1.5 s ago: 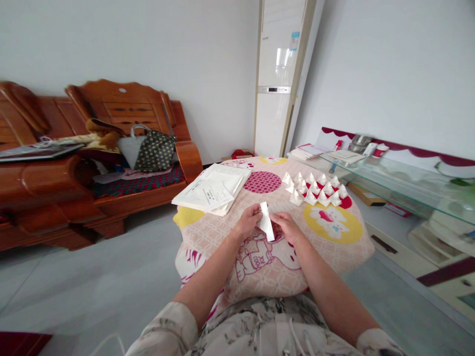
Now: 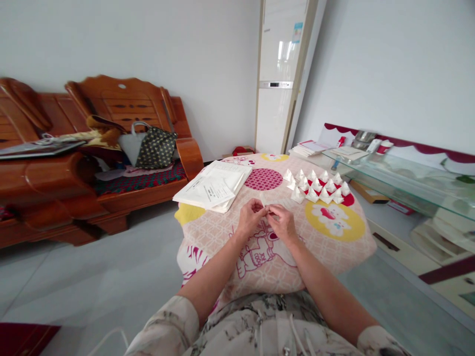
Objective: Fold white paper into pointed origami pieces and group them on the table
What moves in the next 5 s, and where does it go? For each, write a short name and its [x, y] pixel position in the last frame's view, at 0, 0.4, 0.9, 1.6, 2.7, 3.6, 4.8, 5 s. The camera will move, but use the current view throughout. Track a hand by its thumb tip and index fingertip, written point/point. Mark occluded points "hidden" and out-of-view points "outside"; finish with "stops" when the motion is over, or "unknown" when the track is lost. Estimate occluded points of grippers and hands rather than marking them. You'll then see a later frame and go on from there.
left hand: [270, 209]/[264, 208] [268, 210]/[267, 207] [269, 212]/[269, 208] [269, 209]/[270, 210] [267, 209]/[269, 214] [264, 211]/[266, 216] stops
right hand: [269, 213]/[264, 212] [269, 212]/[265, 209] [270, 211]/[267, 211] [271, 210]/[268, 206] [270, 211]/[267, 206] [271, 213]/[265, 209] [277, 208]/[275, 211] [279, 204]/[279, 208]

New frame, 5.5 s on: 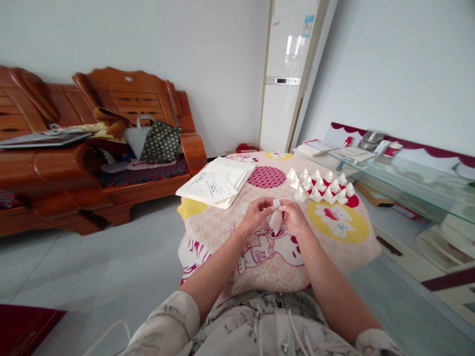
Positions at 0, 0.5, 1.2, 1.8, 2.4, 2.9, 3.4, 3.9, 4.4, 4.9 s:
folded white paper: [276, 218] [273, 217] [273, 218] [272, 217] [272, 219] [273, 220] [270, 221] [270, 217] [271, 218] [273, 205]
left hand: [277, 208]/[277, 205] [271, 206]/[270, 208] [270, 207]/[266, 212] [269, 202]/[267, 209] [268, 210]/[267, 212] [270, 211]/[270, 213] [267, 203]/[265, 213] [272, 204]/[266, 214] [273, 205]/[267, 214] [265, 202]/[261, 208]
right hand: [279, 209]/[280, 211] [274, 202]/[279, 209] [271, 205]/[278, 212] [274, 205]/[280, 208] [273, 208]/[276, 209] [273, 207]/[272, 206] [273, 211]/[272, 208] [274, 206]/[276, 209] [274, 205]/[278, 210] [285, 201]/[288, 203]

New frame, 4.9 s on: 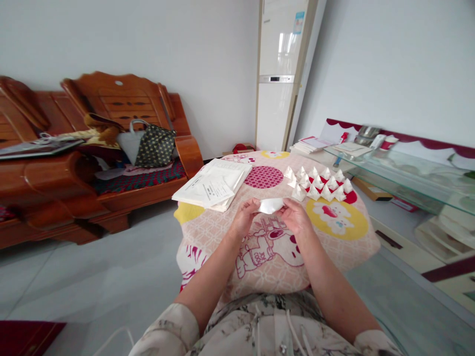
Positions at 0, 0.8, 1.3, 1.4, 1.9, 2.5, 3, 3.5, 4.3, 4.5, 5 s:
folded white paper: [271, 206] [267, 209] [267, 211] [267, 211] [267, 212] [268, 216] [267, 216] [269, 217] [263, 219] [263, 220] [261, 215]
left hand: [262, 202]/[258, 209] [269, 208]/[265, 201] [268, 206]/[267, 202] [266, 206]/[265, 203] [266, 208]/[265, 206] [266, 208]/[264, 212] [265, 205]/[263, 212] [269, 206]/[265, 213] [265, 203]/[259, 213] stops
right hand: [283, 201]/[286, 203] [273, 208]/[270, 205] [269, 203]/[269, 205] [269, 203]/[270, 205] [266, 204]/[270, 209] [269, 207]/[271, 209] [268, 207]/[270, 209] [271, 202]/[276, 212] [267, 210]/[269, 216] [268, 212]/[269, 216] [265, 218]/[262, 216]

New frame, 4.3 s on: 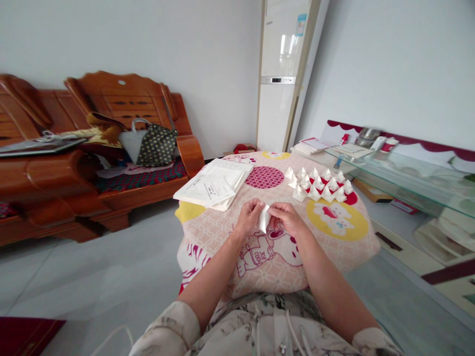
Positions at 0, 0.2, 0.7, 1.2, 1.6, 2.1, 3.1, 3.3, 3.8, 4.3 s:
folded white paper: [264, 219] [264, 219] [262, 215] [262, 215] [267, 207] [267, 201] [268, 201] [269, 204] stops
left hand: [266, 203]/[260, 213] [267, 203]/[262, 212] [261, 198]/[259, 210] [261, 198]/[261, 209] [262, 197]/[262, 198] [271, 196]/[270, 196] [268, 196]/[264, 200] [270, 197]/[267, 201] stops
right hand: [268, 210]/[270, 216] [269, 212]/[270, 216] [266, 218]/[263, 215] [267, 216]/[264, 217] [271, 208]/[272, 211] [273, 211]/[268, 213] [273, 201]/[271, 202] [274, 200]/[272, 202] [272, 201]/[273, 204] [272, 201]/[273, 205]

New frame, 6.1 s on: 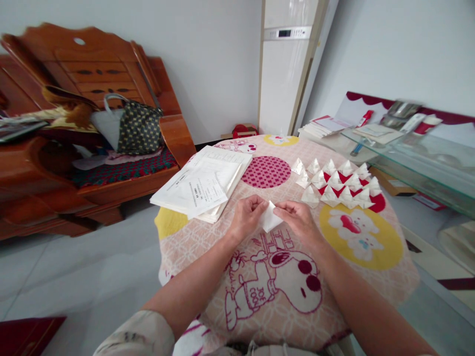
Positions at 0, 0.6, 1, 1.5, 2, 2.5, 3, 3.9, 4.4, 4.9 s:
left hand: [270, 202]/[265, 212] [278, 213]/[270, 215] [277, 212]/[272, 212] [265, 204]/[263, 209] [264, 203]/[263, 208] [263, 207]/[262, 212] [263, 213]/[269, 211] [271, 227]/[275, 224] [271, 227]/[276, 223] [267, 224]/[276, 222]
right hand: [274, 212]/[272, 215] [286, 207]/[287, 213] [283, 209]/[285, 215] [275, 215]/[277, 224] [267, 222]/[269, 227] [278, 214]/[281, 222] [282, 217]/[280, 220] [283, 215]/[280, 220] [283, 228]/[284, 238] [281, 232]/[279, 239]

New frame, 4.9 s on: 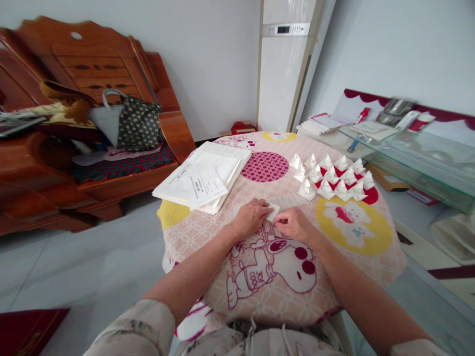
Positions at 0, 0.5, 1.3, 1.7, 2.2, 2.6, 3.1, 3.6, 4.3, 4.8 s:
left hand: [265, 215]/[274, 213] [256, 211]/[273, 212] [255, 205]/[268, 200] [261, 201]/[266, 198] [257, 209]/[258, 209] [257, 205]/[256, 206] [263, 216]/[263, 213] [259, 220]/[270, 215] [270, 213]/[268, 218] [267, 225]/[273, 222]

